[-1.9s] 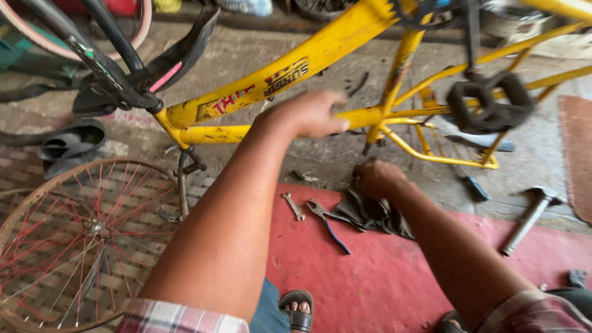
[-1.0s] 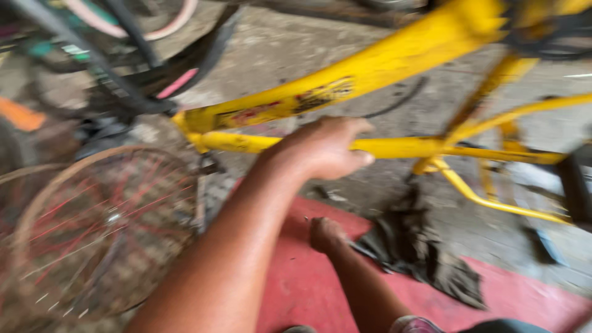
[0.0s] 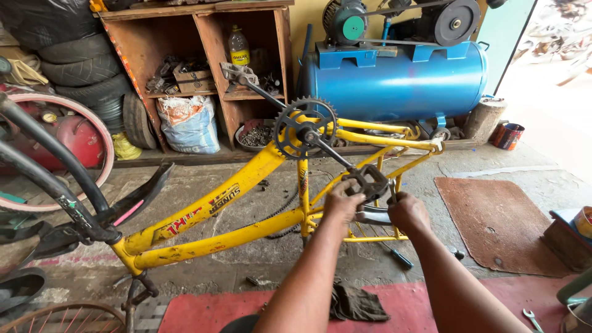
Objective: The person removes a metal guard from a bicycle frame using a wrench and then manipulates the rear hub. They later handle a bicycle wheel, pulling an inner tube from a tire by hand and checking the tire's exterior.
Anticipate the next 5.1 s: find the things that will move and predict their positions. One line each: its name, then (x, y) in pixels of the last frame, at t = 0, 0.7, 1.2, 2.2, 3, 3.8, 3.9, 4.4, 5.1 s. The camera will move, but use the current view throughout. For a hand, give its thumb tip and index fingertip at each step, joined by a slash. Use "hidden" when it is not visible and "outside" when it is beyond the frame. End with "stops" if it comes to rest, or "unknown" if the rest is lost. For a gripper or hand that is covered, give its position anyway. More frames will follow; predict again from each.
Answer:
small silver wrench: (393, 192) (331, 145) (320, 148) (325, 144) hidden (325, 144) (323, 141) (326, 125) (321, 150)
left hand: (363, 196)/(352, 180) (299, 177)/(286, 175) (307, 153)/(316, 166) (306, 153)/(314, 171) stops
right hand: (394, 207)/(390, 204) (334, 151)/(329, 148) (326, 157)/(319, 151) (333, 162)/(330, 151) (334, 114)/(335, 109) (336, 155)/(341, 152) (335, 149)/(338, 146) (331, 115)/(334, 112) (332, 163)/(335, 159)

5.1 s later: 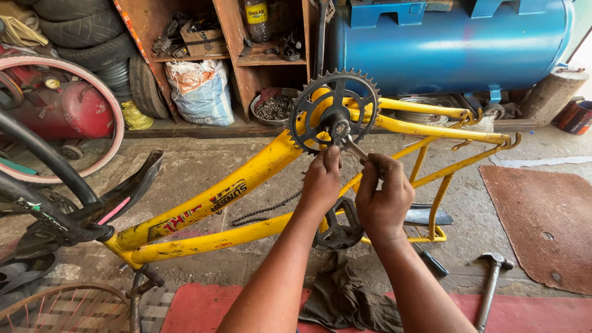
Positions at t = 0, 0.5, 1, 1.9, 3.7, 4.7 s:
yellow bicycle frame: (307, 176) (307, 176) (307, 176) (318, 169) (317, 179) (311, 177)
small silver wrench: (357, 151) (360, 147) (359, 137) (365, 128) (401, 164) (376, 176)
left hand: (335, 146)/(340, 168) (335, 147)/(341, 169) (335, 148)/(341, 166) (341, 151)/(345, 162) (244, 178)/(242, 174) (355, 230)/(335, 226)
right hand: (369, 162)/(374, 158) (371, 160)/(376, 157) (360, 137)/(367, 128) (377, 112)/(373, 103) (401, 170)/(397, 169) (387, 172)/(389, 166)

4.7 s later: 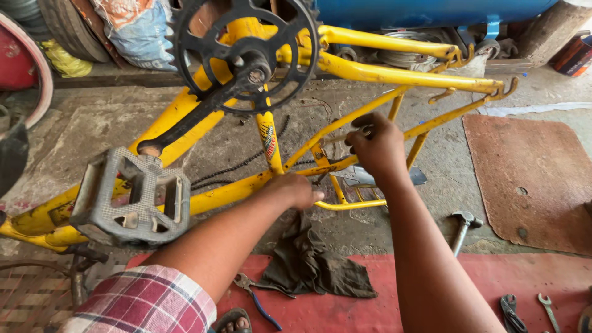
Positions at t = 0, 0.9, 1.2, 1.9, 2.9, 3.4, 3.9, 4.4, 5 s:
small silver wrench: (340, 138) (369, 120) (381, 119) (374, 148) (366, 129) (377, 160) (340, 166) (328, 168) (322, 162)
left hand: (323, 198)/(303, 193) (343, 184)/(314, 136) (337, 178)/(310, 132) (339, 170)/(314, 130) (339, 172)/(313, 131) (333, 184)/(307, 129) (292, 174)/(292, 173) (264, 165)/(266, 156) (311, 150)/(320, 149)
right hand: (354, 133)/(357, 125) (379, 125)/(382, 115) (400, 124)/(397, 119) (374, 151)/(366, 145) (367, 133)/(364, 125) (370, 164)/(370, 161) (360, 172)/(354, 162) (333, 173)/(336, 163) (328, 169)/(333, 162)

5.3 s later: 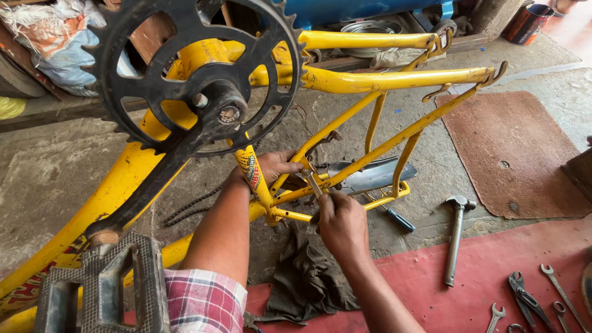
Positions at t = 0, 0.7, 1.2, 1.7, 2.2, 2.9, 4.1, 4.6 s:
small silver wrench: (315, 187) (322, 189) (308, 189) (319, 182) (299, 187) (315, 177) (297, 187) (317, 180)
right hand: (324, 193)/(325, 199) (331, 201)/(329, 210) (304, 205)/(302, 211) (329, 191)/(328, 197) (290, 199)/(291, 211) (326, 184)/(328, 197) (294, 198)/(288, 210) (323, 187)/(326, 204)

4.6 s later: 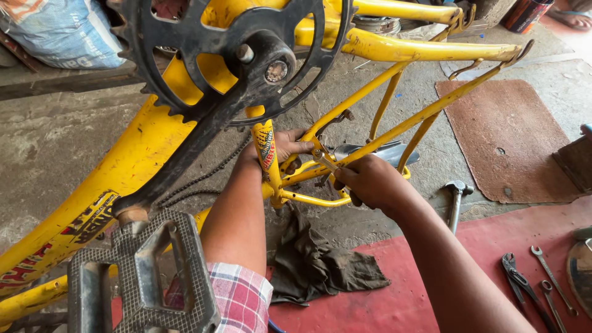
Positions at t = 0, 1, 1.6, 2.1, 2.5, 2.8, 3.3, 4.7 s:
yellow bicycle frame: (265, 146) (255, 152) (254, 151) (257, 152) (256, 150) (254, 153) (256, 155) (249, 148)
small silver wrench: (329, 165) (307, 176) (322, 172) (298, 184) (321, 175) (321, 173) (315, 181) hidden
left hand: (312, 146)/(314, 135) (306, 147)/(311, 136) (304, 152)/(306, 143) (307, 152)/(313, 142) (307, 151)/(312, 143) (306, 154)/(310, 145) (309, 156)/(315, 148) (244, 128)/(254, 129)
right hand: (337, 171)/(338, 189) (295, 186)/(297, 200) (321, 180)/(317, 197) (283, 194)/(275, 209) (324, 187)/(324, 207) (324, 179)/(320, 198) (312, 187)/(308, 201) (385, 127)/(353, 118)

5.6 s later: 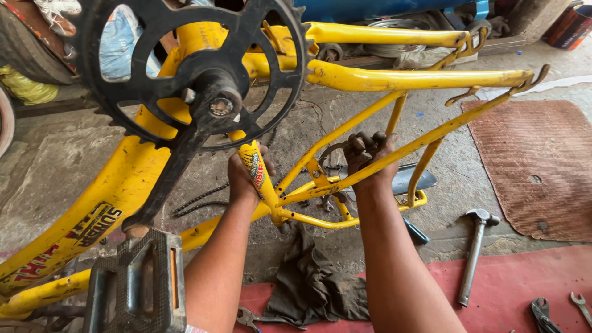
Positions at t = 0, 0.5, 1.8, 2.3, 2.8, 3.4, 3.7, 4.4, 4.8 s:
yellow bicycle frame: (253, 165) (253, 164) (265, 157) (269, 168) (272, 170) (271, 158) (271, 148) (266, 201) (242, 210)
dark rag: (313, 287) (313, 287) (315, 307) (333, 282) stops
left hand: (253, 145)/(260, 146) (255, 145)/(260, 144) (273, 181)/(275, 193) (283, 192)/(271, 199) (288, 190)/(278, 184) (284, 199)/(272, 181) (272, 240)/(261, 210) (183, 256)/(175, 218) (123, 240)/(120, 216)
right hand: (399, 132)/(372, 129) (401, 141)/(370, 130) (342, 260)/(341, 251) (325, 231)/(320, 215) (330, 225)/(327, 212) (329, 242)/(333, 246) (373, 221)/(375, 216) (571, 54)/(534, 89) (483, 45)/(462, 75)

